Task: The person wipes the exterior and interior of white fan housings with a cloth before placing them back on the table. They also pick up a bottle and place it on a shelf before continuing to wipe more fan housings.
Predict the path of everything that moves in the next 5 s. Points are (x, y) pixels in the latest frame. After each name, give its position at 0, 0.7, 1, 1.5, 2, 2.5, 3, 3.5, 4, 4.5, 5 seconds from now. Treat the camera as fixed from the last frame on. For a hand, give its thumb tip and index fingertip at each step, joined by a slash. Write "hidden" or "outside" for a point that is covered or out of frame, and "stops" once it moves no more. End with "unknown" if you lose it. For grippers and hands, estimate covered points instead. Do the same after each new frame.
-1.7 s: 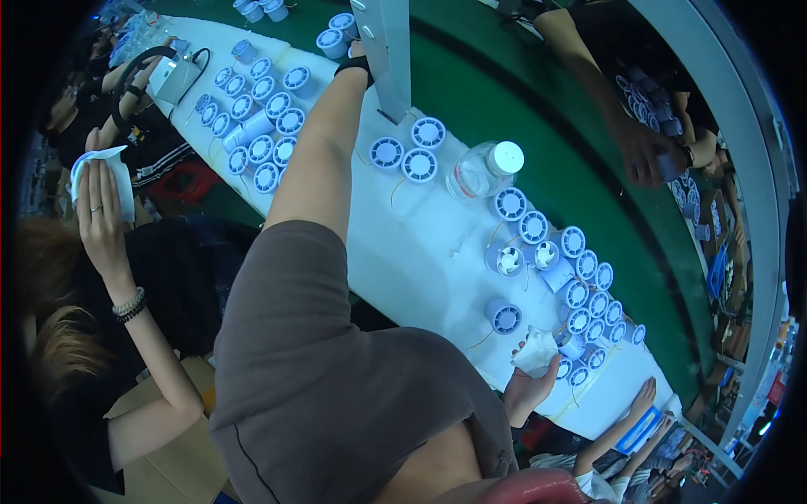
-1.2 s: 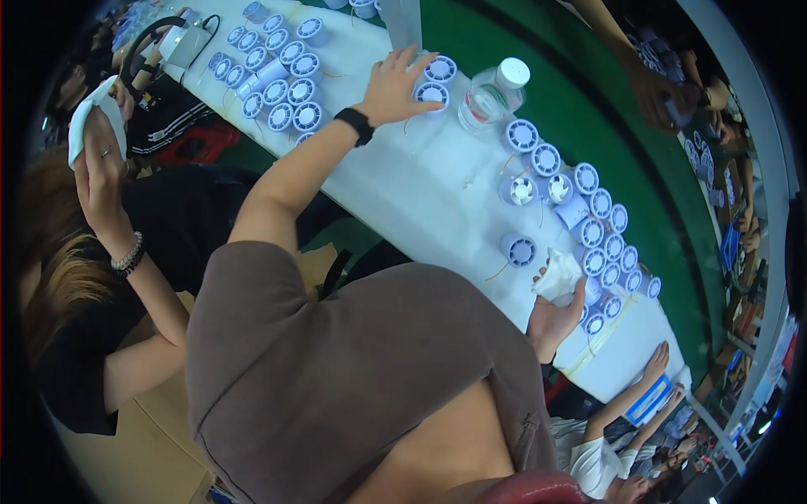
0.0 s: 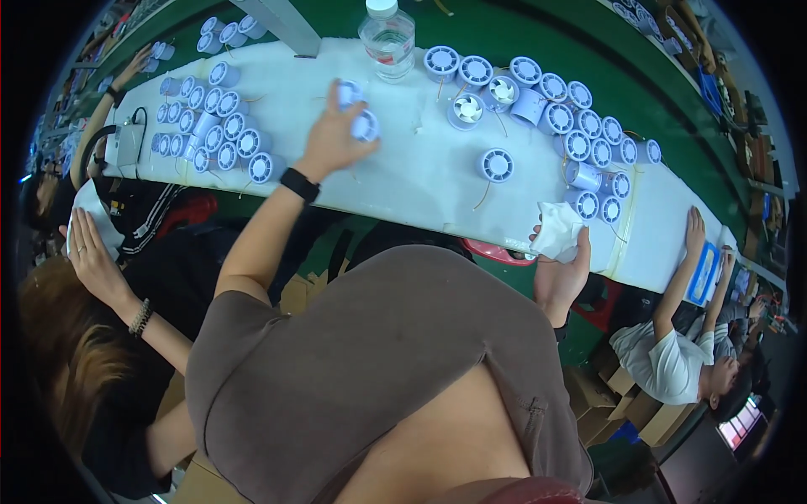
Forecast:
white wiping cloth: (557, 232) (588, 251) (563, 222) (540, 206) (537, 198) (547, 193) (563, 143) (542, 112) (536, 118) (530, 107) (535, 107)
white fan housing: (347, 94) (422, 104) stops
white fan housing: (363, 126) (429, 137) stops
white fan housing: hidden hidden hidden (253, 114) (232, 88) (245, 81) (243, 49) (215, 37) stops
white fan housing: hidden hidden hidden (214, 79) (214, 79) (214, 79) (214, 79) (214, 79) (225, 64) (238, 49) (235, 24)
left hand: (372, 133)/(364, 102) (308, 118)/(277, 104) (287, 151)/(267, 130) (267, 129)/(264, 107) (271, 100)/(255, 83) (254, 89)/(241, 71) (259, 26)/(245, 18) (262, 80)/(238, 66) (261, 77)/(251, 68) (251, 50)/(251, 36) (269, 58)/(251, 52)
right hand: (587, 232)/(565, 211) (613, 252)/(594, 231) (590, 218)/(568, 201) (569, 195)/(544, 184) (566, 185)/(540, 176) (574, 180)/(550, 170) (589, 125)/(568, 116) (568, 95)/(550, 88) (565, 103)/(542, 95) (558, 92)/(534, 83) (561, 93)/(541, 83)

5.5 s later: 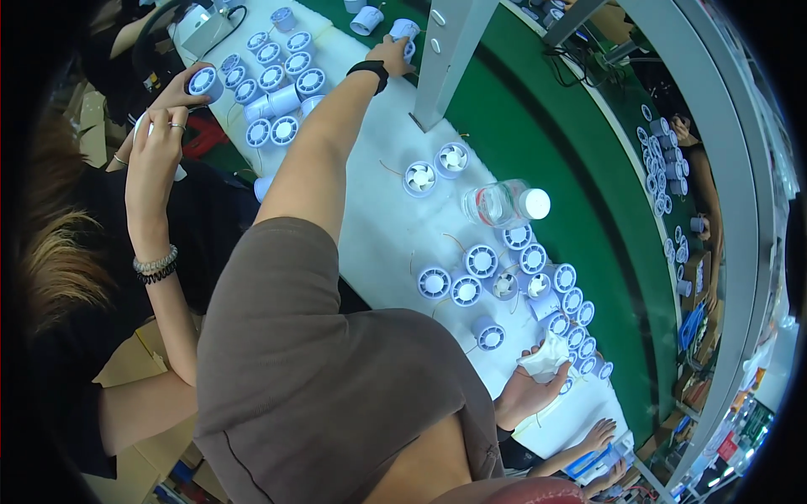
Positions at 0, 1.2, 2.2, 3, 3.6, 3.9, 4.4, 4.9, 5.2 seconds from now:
white wiping cloth: (545, 358) (499, 417) (508, 434) (512, 426) (482, 431) (468, 433) (461, 427) (452, 435) (458, 429)
white fan housing: (406, 50) (415, 496) hidden (449, 447) (436, 467) (447, 476) (450, 457) (440, 434) (447, 438)
left hand: (409, 59)/(407, 33) (405, 375)/(427, 358) (479, 425)/(490, 398) (456, 376)/(459, 373) (441, 436)/(452, 423) (449, 406)/(461, 395) (464, 394)/(465, 392) (459, 391)/(456, 387) (464, 399)/(461, 396)
right hand: (567, 364)/(563, 344) (502, 432)/(505, 411) (518, 442)/(515, 427) (509, 435)/(502, 417) (462, 396)/(437, 390) (484, 433)/(475, 416) (466, 423)/(479, 418) (463, 434)/(471, 433) (461, 426)/(471, 420)

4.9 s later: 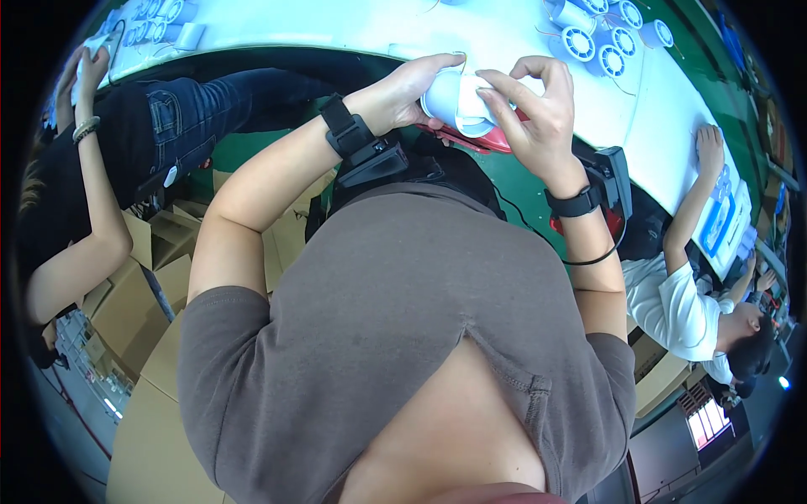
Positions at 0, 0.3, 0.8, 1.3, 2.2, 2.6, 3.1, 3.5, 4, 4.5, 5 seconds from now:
white wiping cloth: (477, 96) (495, 103) (510, 134) (488, 117) outside outside outside outside outside outside outside
white fan housing: (454, 101) (463, 96) (522, 80) (495, 92) (198, 8) (191, 11) (191, 11) (191, 11) (221, 2) outside outside
left hand: (460, 56)/(467, 73) (472, 57)/(477, 75) (504, 103)/(508, 79) (485, 115)/(494, 61) outside/(204, 8) (263, 20)/(221, 24) outside (258, 10)/(220, 9) (242, 1)/(208, 0) outside outside
right hand: (494, 86)/(502, 69) (496, 96)/(501, 71) (522, 104)/(490, 85) (525, 109)/(526, 91) outside outside outside outside outside outside outside

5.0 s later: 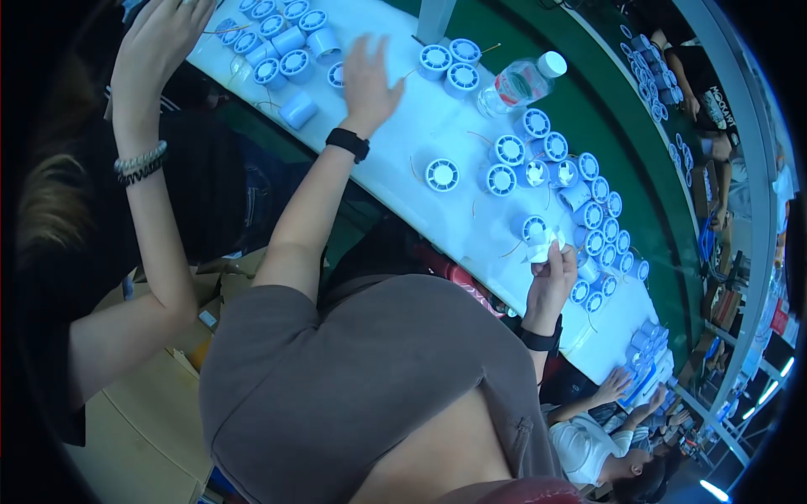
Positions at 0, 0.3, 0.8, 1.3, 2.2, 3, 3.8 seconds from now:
white wiping cloth: (545, 246) (544, 243) (550, 209) (544, 232) (531, 273) (493, 324) (521, 276)
white fan housing: (434, 60) (432, 60) (477, 196) (499, 268) (517, 311) (539, 346) (512, 304)
left hand: (401, 76)/(383, 37) (426, 77)/(430, 44) (461, 170)/(462, 173) (495, 250)/(485, 230) (495, 269)/(503, 255) (508, 317)/(526, 267) (504, 305)/(520, 267)
right hand: (557, 241)/(552, 247) (557, 238)/(550, 245) (564, 229)/(563, 208) (508, 249)/(493, 229) (518, 298)/(519, 279) (519, 308)/(505, 300) (518, 302)/(530, 284)

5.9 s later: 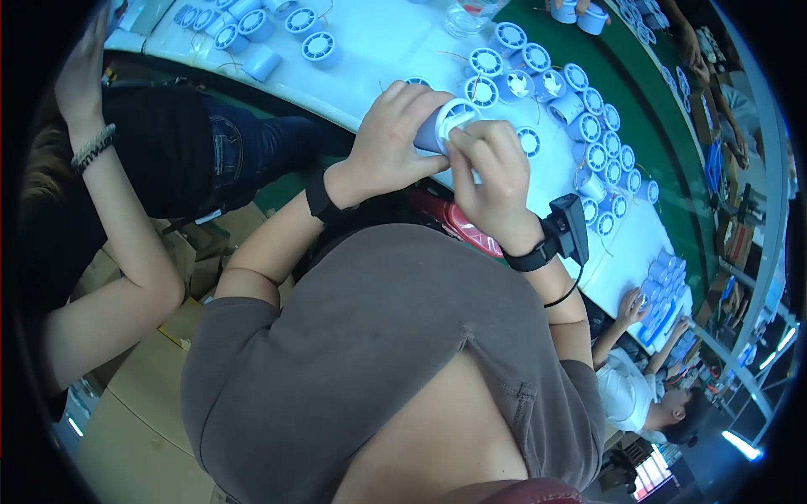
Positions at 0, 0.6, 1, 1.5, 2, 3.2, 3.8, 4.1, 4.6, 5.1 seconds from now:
white wiping cloth: (459, 125) (511, 161) (547, 197) (516, 179) (531, 128) (529, 151) (555, 179) (553, 178) (550, 162) (586, 78)
white fan housing: (448, 127) (560, 270) (597, 342) (616, 380) (579, 249) (368, 2) outside stops
left hand: (446, 151)/(452, 101) (476, 192)/(487, 153) (489, 178)/(488, 150) (460, 101)/(488, 105) (467, 103)/(498, 118) (377, 17)/outside outside outside outside (433, 1)/outside
right hand: (465, 134)/(467, 129) (512, 176)/(516, 174) (532, 202)/(535, 201) (537, 169)/(530, 173) (524, 147)/(522, 132) (545, 143)/(530, 130) (571, 175)/(562, 162) (569, 174)/(561, 160) (564, 158)/(557, 147) (577, 82)/(577, 69)

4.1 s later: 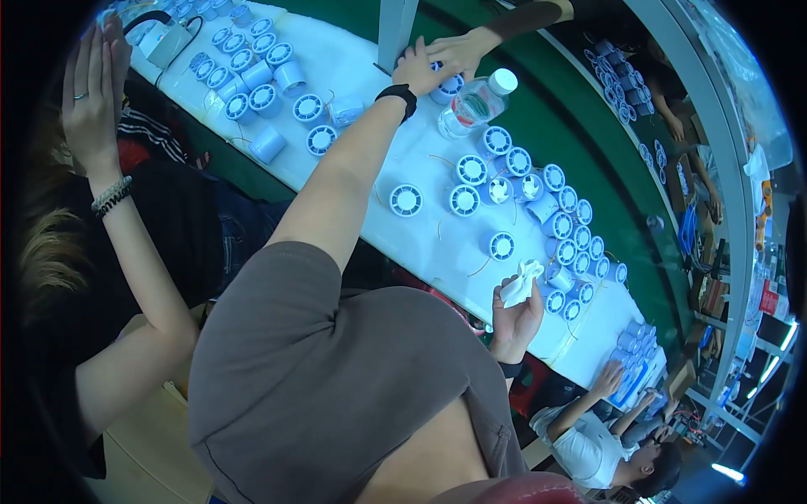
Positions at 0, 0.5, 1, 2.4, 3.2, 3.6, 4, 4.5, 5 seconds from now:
white wiping cloth: (521, 283) (519, 270) (558, 199) (508, 116) (507, 117) (509, 122) (507, 118) (510, 125) (523, 136)
white fan housing: (345, 111) (345, 111) (345, 111) (345, 111) (345, 111) (345, 111) (318, 94) outside outside
clear plastic water bottle: (475, 105) (475, 105) (475, 105) (467, 160) (465, 162) (466, 166) stops
left hand: (454, 72)/(418, 41) (442, 94)/(413, 58) (429, 100)/(398, 75) (370, 137)/(373, 101) (337, 107)/(331, 79) (343, 100)/(334, 72) (323, 107)/(321, 78) (354, 60)/(346, 25) (354, 5)/(328, 9)
right hand: (535, 280)/(529, 267) (532, 267)/(526, 256) (549, 203)/(551, 190) (501, 122)/(509, 107) (503, 125)/(506, 109) (504, 125)/(508, 111) (505, 126)/(509, 111) (509, 132)/(511, 116) (518, 142)/(519, 129)

